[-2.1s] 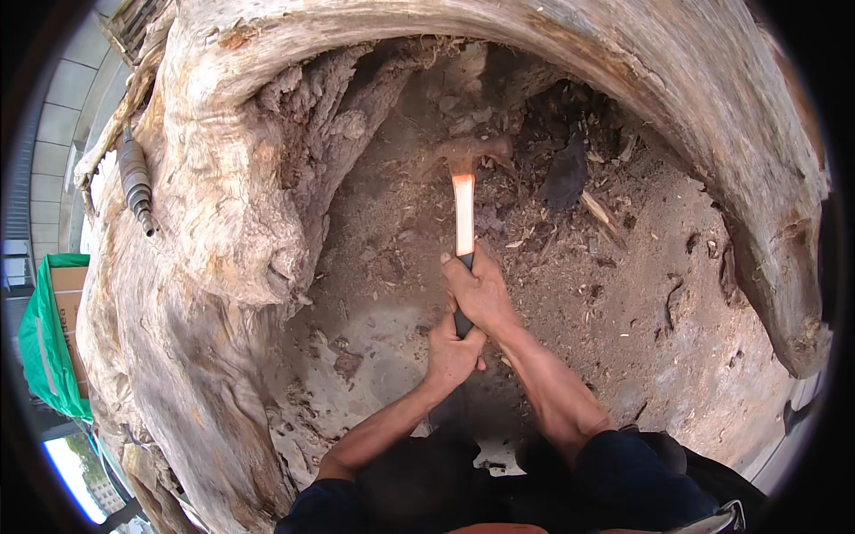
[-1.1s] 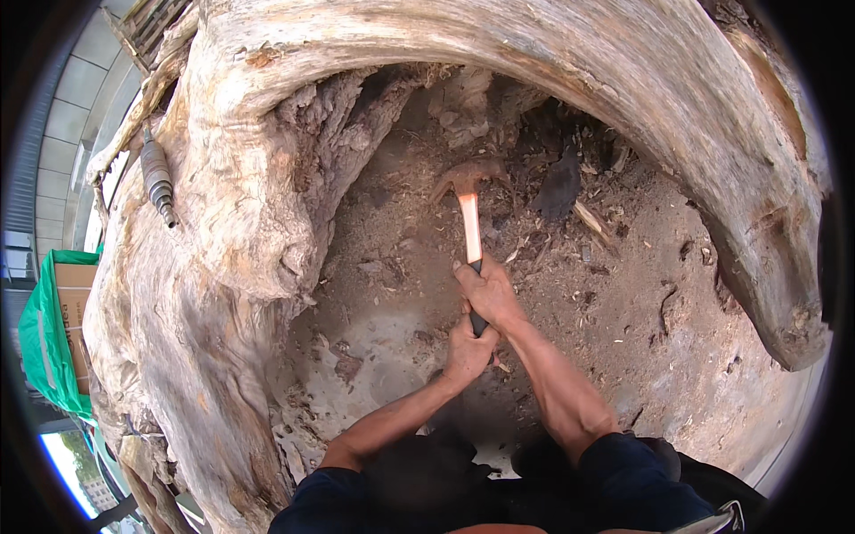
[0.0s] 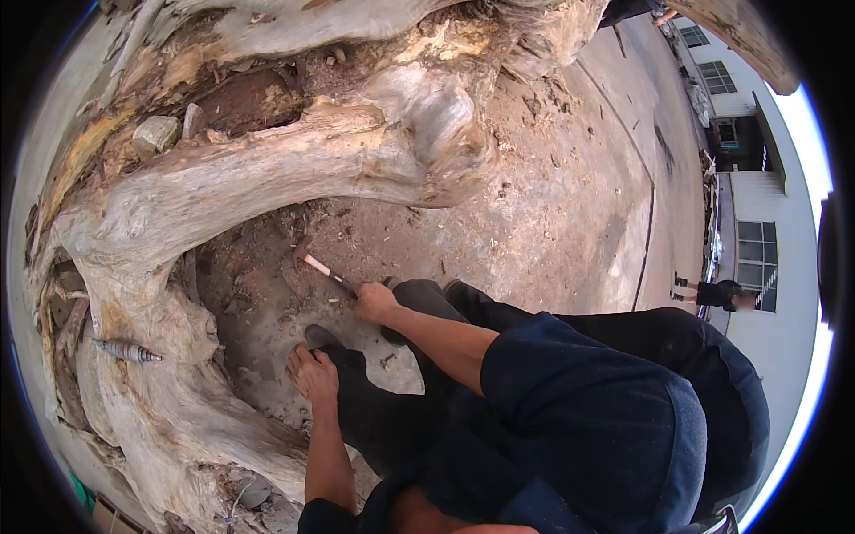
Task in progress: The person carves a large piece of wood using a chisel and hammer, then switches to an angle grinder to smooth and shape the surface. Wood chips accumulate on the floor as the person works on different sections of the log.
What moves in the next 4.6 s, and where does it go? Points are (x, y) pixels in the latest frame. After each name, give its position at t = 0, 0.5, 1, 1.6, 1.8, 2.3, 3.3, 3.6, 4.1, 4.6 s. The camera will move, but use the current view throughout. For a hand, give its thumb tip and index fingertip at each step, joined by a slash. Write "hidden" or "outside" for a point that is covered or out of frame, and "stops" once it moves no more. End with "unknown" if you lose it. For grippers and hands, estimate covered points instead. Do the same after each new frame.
claw hammer with orange and black handle: (327, 272) (360, 277) (360, 277) hidden hidden hidden hidden hidden hidden hidden
left hand: (317, 354)/(305, 349) (342, 420)/(330, 413) (366, 313)/(361, 300) (471, 163)/(472, 171) (514, 140)/(503, 143) (569, 153)/(557, 154) (639, 108)/(629, 106) (628, 69)/(620, 67) (629, 43)/(622, 41) (649, 80)/(649, 87)
right hand: (352, 305)/(356, 296) (494, 354)/(494, 352) (521, 311)/(515, 311) (575, 301)/(569, 299) (591, 287)/(584, 287) (636, 217)/(629, 218) (658, 142)/(654, 144) (653, 116)/(650, 118) (646, 77)/(644, 79) (637, 48)/(635, 49)

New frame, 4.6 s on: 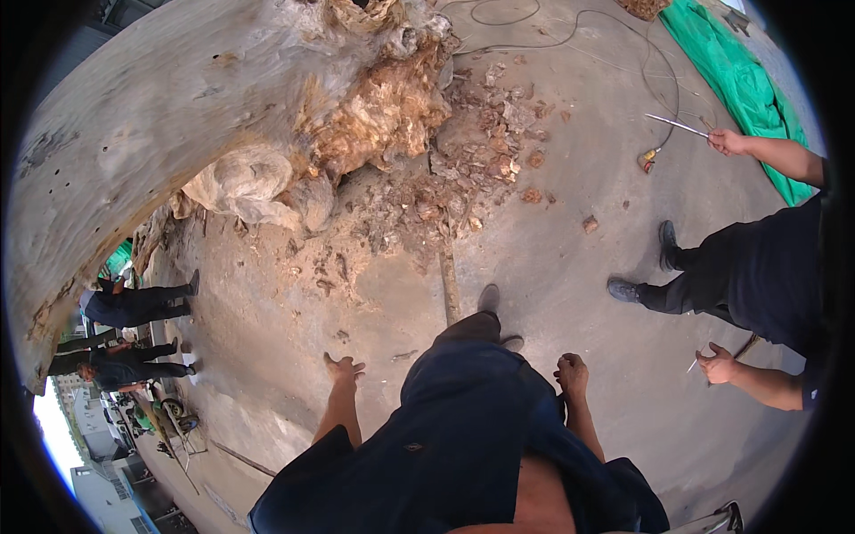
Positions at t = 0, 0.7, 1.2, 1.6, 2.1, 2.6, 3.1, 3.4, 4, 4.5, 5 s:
yellow angle grinder with red brush wheel: (648, 159) (648, 159) (648, 159) (648, 159) (648, 159) (648, 159) (648, 159) (648, 159) (648, 159) (614, 182) (636, 195)
left hand: (345, 359)/(320, 354) (379, 351)/(381, 336) (419, 429)/(408, 426) (409, 391)/(410, 389) (456, 458)/(458, 454) (423, 440)/(425, 437) (393, 438)/(392, 432) (421, 413)/(418, 410) (420, 402)/(418, 398) (419, 338)/(416, 335) (464, 369)/(462, 368)
right hand: (562, 359)/(562, 356) (568, 335)/(570, 331) (553, 326)/(556, 318) (567, 278)/(572, 254) (522, 285)/(521, 261) (531, 299)/(539, 280) (528, 320)/(535, 308) (550, 303)/(554, 295) (607, 267)/(614, 251) (628, 191)/(620, 154) (633, 194)/(634, 184)

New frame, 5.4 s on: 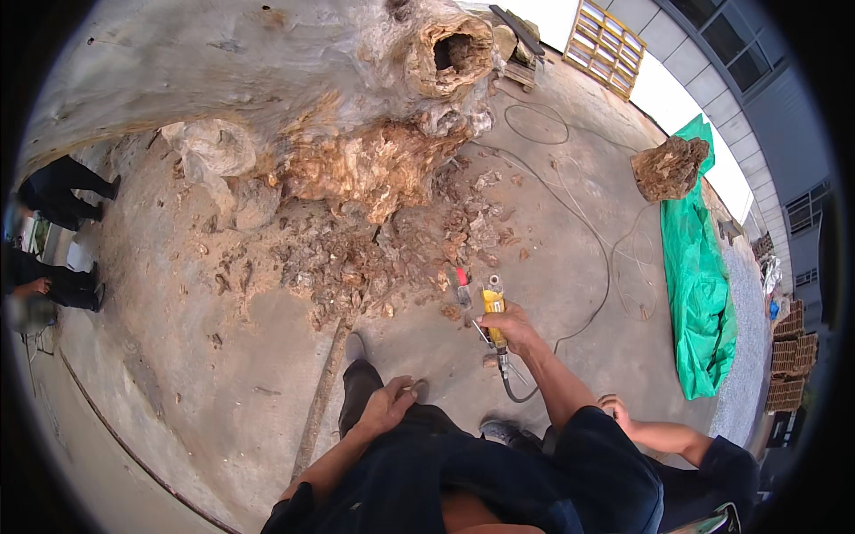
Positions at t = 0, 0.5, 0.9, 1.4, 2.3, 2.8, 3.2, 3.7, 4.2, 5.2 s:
yellow angle grinder with red brush wheel: (492, 304) (444, 251) (444, 219) (427, 201) (415, 178) (406, 162) (407, 151) (408, 148) (414, 136) (412, 146)
left hand: (412, 395)/(406, 379) (450, 322)/(443, 323) (443, 272)/(434, 267) (446, 231)/(436, 226) (419, 205)/(423, 197) (409, 188)/(415, 176) (408, 178)/(414, 171) (409, 177)/(415, 162) (416, 170)/(403, 144) (409, 174)/(413, 159)
right hand: (478, 320)/(480, 311) (435, 265)/(424, 260) (432, 237)/(433, 231) (423, 224)/(429, 214) (414, 193)/(420, 182) (401, 176)/(411, 164) (402, 166)/(413, 156) (401, 163)/(411, 154) (404, 145)/(407, 140) (404, 159)/(414, 155)

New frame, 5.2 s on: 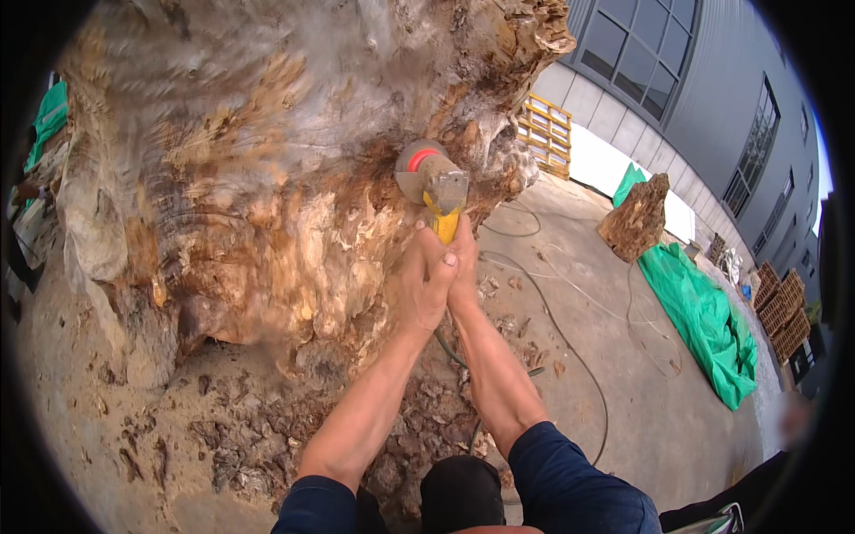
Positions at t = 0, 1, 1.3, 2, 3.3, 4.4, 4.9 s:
yellow angle grinder with red brush wheel: (445, 200) (424, 176) (420, 202) (415, 193) (399, 195) (431, 209) (435, 213)
left hand: (453, 256)/(440, 236) (426, 233)/(438, 212) (427, 250)/(437, 229) (424, 248)/(434, 226) (413, 247)/(401, 227) (439, 264)/(443, 260) (443, 263)/(447, 258)
right hand: (426, 232)/(441, 227) (412, 213)/(434, 196) (414, 234)/(435, 214) (411, 230)/(430, 206) (386, 226)/(404, 218) (421, 243)/(441, 230) (425, 245)/(443, 232)

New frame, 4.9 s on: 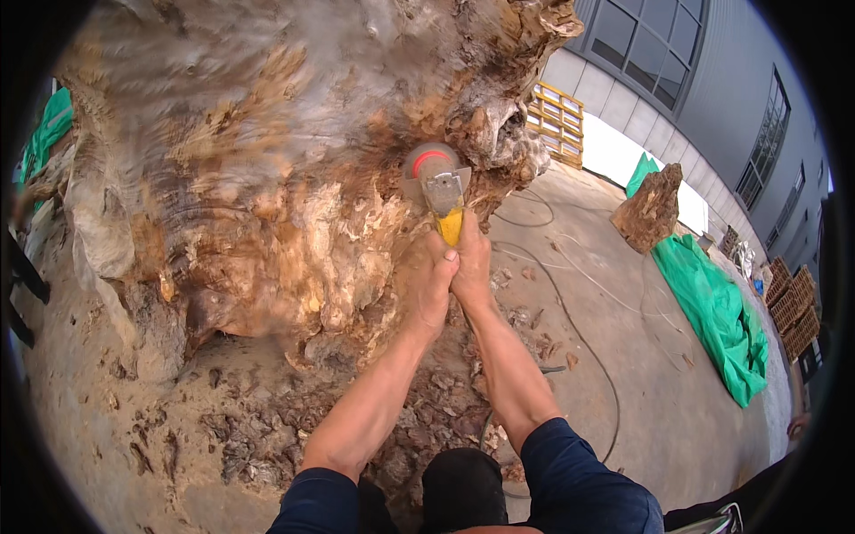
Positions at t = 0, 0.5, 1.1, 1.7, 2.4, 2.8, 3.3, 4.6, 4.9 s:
yellow angle grinder with red brush wheel: (445, 200) (447, 198) (457, 192) (435, 197) (466, 243) (510, 246) (469, 223) (439, 186) (442, 192)
left hand: (452, 251)/(457, 247) (455, 252)/(455, 239) (468, 245)/(457, 230) (447, 249)/(438, 234) (498, 302)/(471, 277) (545, 298)/(511, 279) (490, 277)/(478, 261) (448, 246)/(455, 235) (453, 252)/(460, 237)
right hand: (435, 233)/(453, 220) (435, 234)/(454, 224) (441, 227)/(457, 224) (422, 229)/(434, 226) (462, 279)/(473, 264) (503, 281)/(510, 268) (459, 257)/(469, 245) (427, 226)/(445, 214) (434, 231)/(451, 217)

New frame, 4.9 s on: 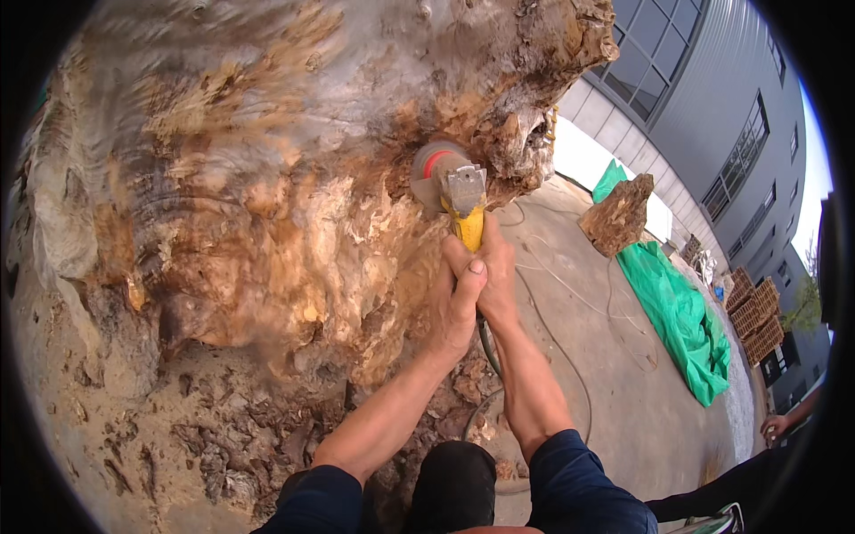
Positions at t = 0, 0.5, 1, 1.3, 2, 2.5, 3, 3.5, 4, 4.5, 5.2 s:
yellow angle grinder with red brush wheel: (464, 199) (455, 178) (449, 185) (475, 156) (462, 168) (452, 181) (451, 201) (441, 198) (447, 191) (443, 190) (450, 204)
left hand: (478, 265)/(476, 247) (464, 238)/(489, 215) (456, 243)/(486, 223) (476, 218)/(502, 201) (473, 226)/(493, 209) (467, 236)/(490, 219) (459, 251)/(490, 233) (447, 248)/(480, 228) (461, 247)/(480, 226) (456, 245)/(474, 228) (473, 255)/(483, 238)
right hand: (452, 240)/(469, 226) (457, 216)/(478, 193) (452, 225)/(472, 198) (471, 200)/(488, 179) (462, 208)/(485, 191) (461, 224)/(479, 205) (456, 239)/(472, 219) (448, 236)/(465, 219) (452, 232)/(469, 211) (445, 232)/(463, 210) (456, 247)/(473, 230)

